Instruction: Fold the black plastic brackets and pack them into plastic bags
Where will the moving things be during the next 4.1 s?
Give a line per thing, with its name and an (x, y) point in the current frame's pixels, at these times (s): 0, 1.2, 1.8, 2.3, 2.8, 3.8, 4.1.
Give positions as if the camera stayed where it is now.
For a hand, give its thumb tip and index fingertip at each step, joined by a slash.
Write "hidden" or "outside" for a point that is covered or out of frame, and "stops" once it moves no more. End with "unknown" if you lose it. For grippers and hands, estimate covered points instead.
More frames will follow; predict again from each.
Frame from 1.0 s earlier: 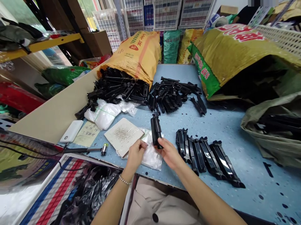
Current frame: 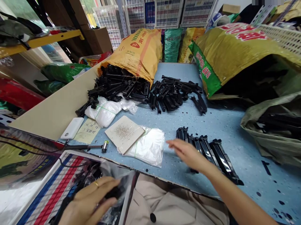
black plastic bracket set: (182, 135) (159, 128) (164, 145) (154, 146) (109, 169) hidden hidden
black plastic bracket set: (195, 145) (195, 145) (195, 145) (195, 145) (194, 152) (159, 131) (159, 131)
clear plastic bag: (150, 146) (151, 150) (148, 147) (154, 144) (110, 172) hidden hidden
left hand: (110, 197)/(120, 180) (149, 144)/(143, 144) (137, 147)/(144, 142) (160, 175)/(170, 159) (107, 170)/(111, 164) (150, 146)/(145, 145) (152, 147)/(145, 145)
right hand: (174, 150)/(165, 145) (160, 137)/(157, 139) (164, 157)/(158, 161) (157, 160)/(157, 167) (197, 154)/(201, 153) (160, 137)/(158, 138) (161, 137)/(158, 138)

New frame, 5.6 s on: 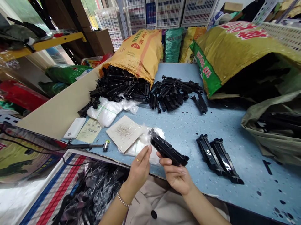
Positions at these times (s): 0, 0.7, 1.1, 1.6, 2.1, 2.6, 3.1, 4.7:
black plastic bracket set: (168, 150) (100, 179) hidden hidden hidden hidden hidden hidden
black plastic bracket set: (209, 154) (208, 155) (186, 159) (168, 127) (156, 124) (160, 129) (158, 130) hidden
clear plastic bag: (153, 144) (103, 180) hidden hidden hidden hidden hidden hidden
left hand: (146, 161)/(150, 149) (99, 184)/(106, 175) (157, 148)/(157, 148) (152, 144)/(146, 142) (153, 146)/(147, 142) (140, 142)/(135, 139) (147, 147)/(148, 146) unknown
right hand: (168, 159)/(163, 158) (212, 147)/(197, 138) (195, 148)/(188, 149) (170, 139)/(165, 142) (157, 138)/(155, 139) (161, 140)/(159, 142) (159, 142)/(158, 143) (209, 157)/(200, 150)

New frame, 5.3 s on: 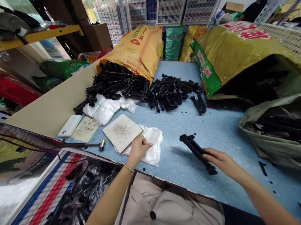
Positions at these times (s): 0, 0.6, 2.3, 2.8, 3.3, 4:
black plastic bracket set: (198, 153) (160, 129) hidden hidden hidden hidden
black plastic bracket set: (199, 103) (199, 103) (199, 103) (199, 103) (203, 99) (213, 120)
left hand: (150, 144)/(146, 147) (152, 146)/(148, 149) (85, 184)/(87, 183) (120, 183)/(120, 183) (172, 109)/(169, 101) (185, 123)/(183, 114)
right hand: (203, 155)/(198, 152) (159, 136)/(155, 138) (160, 171)/(155, 169) (171, 167)/(167, 167) (197, 100)/(196, 94) (212, 125)/(203, 121)

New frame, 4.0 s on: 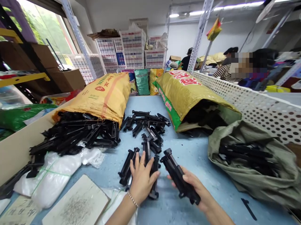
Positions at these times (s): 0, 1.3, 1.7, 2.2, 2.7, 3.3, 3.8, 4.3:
black plastic bracket set: (179, 176) outside outside outside outside stops
black plastic bracket set: (154, 175) (167, 203) (167, 203) (167, 203) outside outside outside outside
black plastic bracket set: hidden hidden hidden hidden (147, 166) (147, 166) (148, 163) (146, 211)
left hand: (158, 174)/(155, 160) outside outside outside/(149, 215) outside/(161, 211) (152, 224)/(157, 222) (147, 219)/(146, 204) (144, 200)/(150, 193)
right hand: (182, 176)/(174, 167) outside outside outside outside outside (153, 167)/(153, 161) (166, 215)/outside

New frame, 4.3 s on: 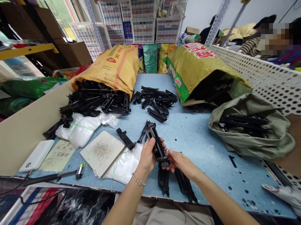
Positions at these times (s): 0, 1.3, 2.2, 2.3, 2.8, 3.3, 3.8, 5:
black plastic bracket set: (157, 144) (173, 161) stops
black plastic bracket set: (144, 133) (147, 129) (153, 158) (153, 158) (163, 173) (161, 158) stops
black plastic bracket set: (157, 114) (157, 114) (157, 114) (157, 114) (159, 114) (159, 160) (156, 163) (161, 166)
left hand: (155, 138)/(159, 138) (152, 158)/(154, 154) unknown
right hand: (170, 150)/(164, 161) (150, 137)/(145, 136) (160, 176)/(163, 179) (159, 172)/(162, 177) (164, 118)/(163, 117) (167, 153)/(165, 147) (161, 188)/(163, 186) (166, 178)/(162, 176)

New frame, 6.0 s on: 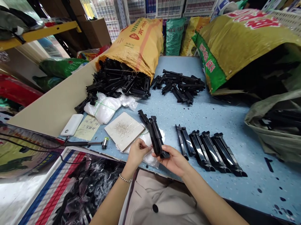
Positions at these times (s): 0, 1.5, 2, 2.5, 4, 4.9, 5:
black plastic bracket set: (185, 141) (185, 141) (180, 142) (171, 141) (158, 156) (89, 174) hidden
black plastic bracket set: (157, 137) (135, 176) hidden hidden hidden hidden hidden
clear plastic bag: (150, 151) (138, 171) hidden hidden hidden hidden hidden
clear plastic bag: hidden (150, 146) (150, 146) (151, 148) (152, 150) (84, 171) hidden
left hand: (152, 149)/(145, 148) (135, 204)/(144, 189) (145, 158)/(144, 157) (151, 144)/(147, 146) (140, 153)/(148, 138) (92, 185)/(100, 176) (108, 174)/(112, 169)
right hand: (160, 148)/(157, 148) (168, 186)/(157, 168) (186, 150)/(187, 140) (172, 150)/(168, 150) (165, 163)/(159, 167) (206, 147)/(190, 137) (207, 144)/(189, 138)

